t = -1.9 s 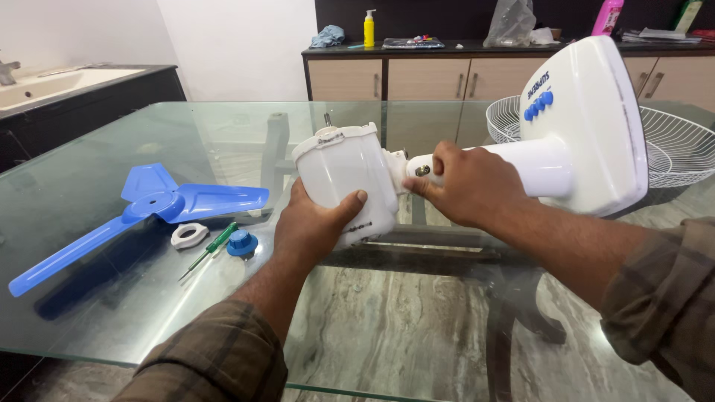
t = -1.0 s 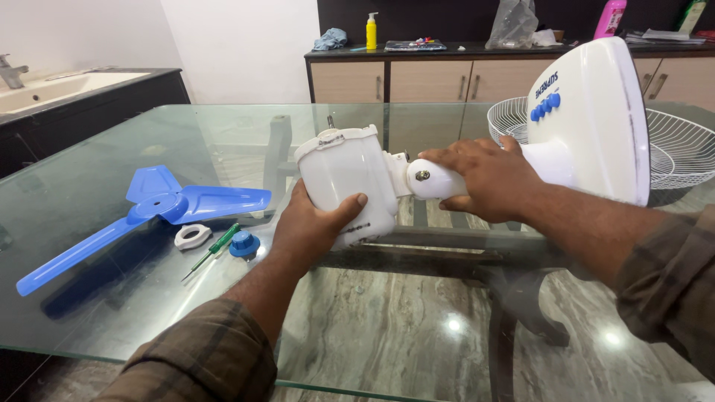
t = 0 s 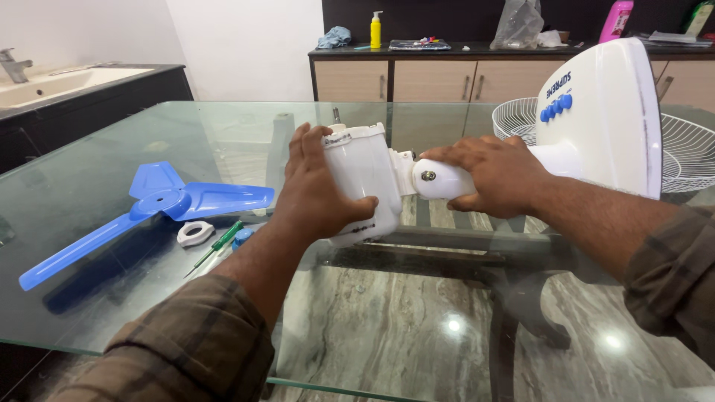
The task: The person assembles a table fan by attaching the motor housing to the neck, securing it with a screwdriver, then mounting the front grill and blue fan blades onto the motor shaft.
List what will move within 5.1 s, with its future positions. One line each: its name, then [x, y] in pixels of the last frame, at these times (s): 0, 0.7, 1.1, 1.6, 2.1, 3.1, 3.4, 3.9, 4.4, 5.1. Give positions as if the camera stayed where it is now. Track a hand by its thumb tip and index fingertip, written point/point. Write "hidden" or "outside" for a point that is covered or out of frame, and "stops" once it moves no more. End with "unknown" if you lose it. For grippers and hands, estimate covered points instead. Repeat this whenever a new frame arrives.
left hand: [369, 207]/[322, 129] [391, 203]/[322, 126] stops
right hand: [449, 213]/[428, 156] [425, 204]/[424, 152] [424, 184]/[446, 178] [417, 165]/[441, 184] [424, 183]/[434, 169] [411, 181]/[444, 167] [420, 179]/[439, 171] [418, 172]/[437, 181] [424, 182]/[454, 175] [416, 161]/[433, 198]

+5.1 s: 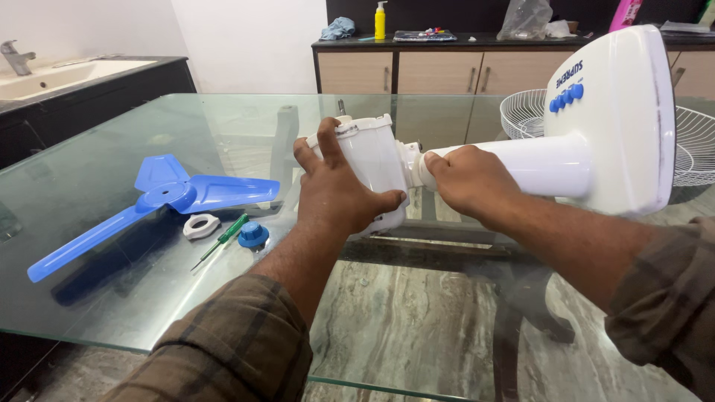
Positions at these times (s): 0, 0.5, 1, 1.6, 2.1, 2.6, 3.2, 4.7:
white table fan body: [503, 169] [505, 171] [499, 183] [500, 189] [498, 185] [500, 189] [495, 192] [507, 179]
green screwdriver: [223, 238] [223, 238] [223, 238] [223, 238] [232, 228] [373, 132] [482, 147] [488, 126]
left hand: [400, 200]/[330, 118] [397, 202]/[329, 119] [391, 201]/[323, 139] [312, 162]/[291, 174] [226, 236]/[223, 232] [371, 138]/[365, 135] [381, 146]/[340, 150] [389, 159]/[311, 148]
right hand: [426, 153]/[443, 192] [445, 211]/[436, 139] [456, 220]/[433, 176] [457, 222]/[430, 181] [456, 221]/[432, 179] [463, 157]/[450, 144] [496, 114]/[485, 130] [510, 96]/[502, 114]

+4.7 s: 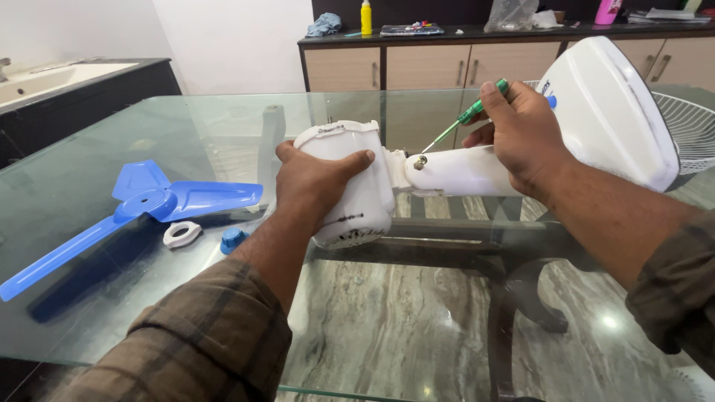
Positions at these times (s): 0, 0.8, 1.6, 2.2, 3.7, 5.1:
green screwdriver: [464, 118] [440, 115] [431, 118] stops
right hand: [487, 87]/[480, 106] [442, 96]/[447, 89] [419, 101]/[441, 72] [432, 97]/[452, 82] [434, 86]/[451, 82] [434, 91]/[431, 71]

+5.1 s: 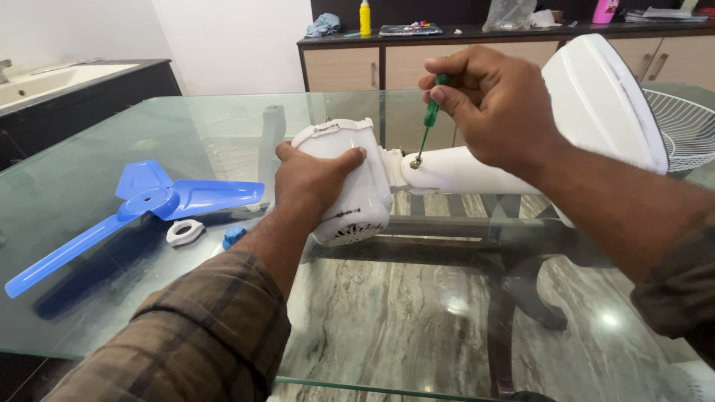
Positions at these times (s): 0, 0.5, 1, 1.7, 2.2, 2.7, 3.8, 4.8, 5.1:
green screwdriver: [431, 116] [426, 119] [432, 119] [429, 125] [429, 120] [431, 118] [431, 113] [439, 117] [444, 124]
right hand: [432, 91]/[428, 72] [430, 101]/[422, 67] [426, 96]/[458, 87] [422, 94]/[452, 91] [430, 94]/[430, 81] [428, 97]/[447, 71] [437, 80]/[444, 63] [443, 89]/[461, 81] [451, 99]/[473, 90]

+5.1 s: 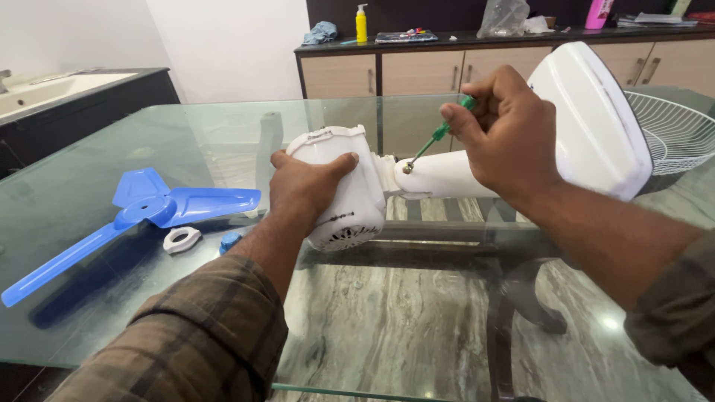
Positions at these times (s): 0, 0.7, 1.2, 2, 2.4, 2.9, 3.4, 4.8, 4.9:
green screwdriver: [440, 132] [435, 138] [423, 132] [427, 142] [422, 153] [436, 137] [424, 149] stops
right hand: [447, 108]/[467, 99] [426, 115]/[462, 108] [427, 109]/[427, 93] [421, 130]/[452, 115] [419, 145]/[418, 124] [432, 113]/[448, 104] [416, 135]/[442, 131] [409, 149]/[414, 138] [411, 141]/[425, 131]

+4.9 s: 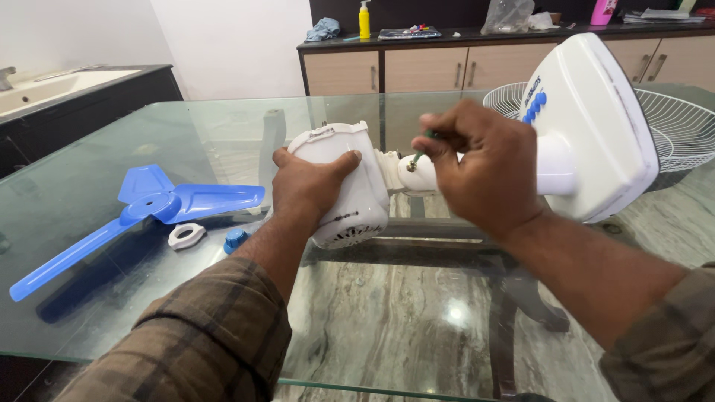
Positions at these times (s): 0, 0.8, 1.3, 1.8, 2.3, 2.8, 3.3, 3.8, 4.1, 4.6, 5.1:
right hand: [415, 137]/[430, 128] [418, 121]/[447, 124] [434, 132]/[430, 114] [429, 124]/[443, 104] [432, 125]/[441, 108] [427, 130]/[433, 120] [427, 120]/[450, 118] [446, 128]/[448, 115] [426, 143]/[446, 135] [449, 136]/[449, 124] [430, 136]/[443, 122]

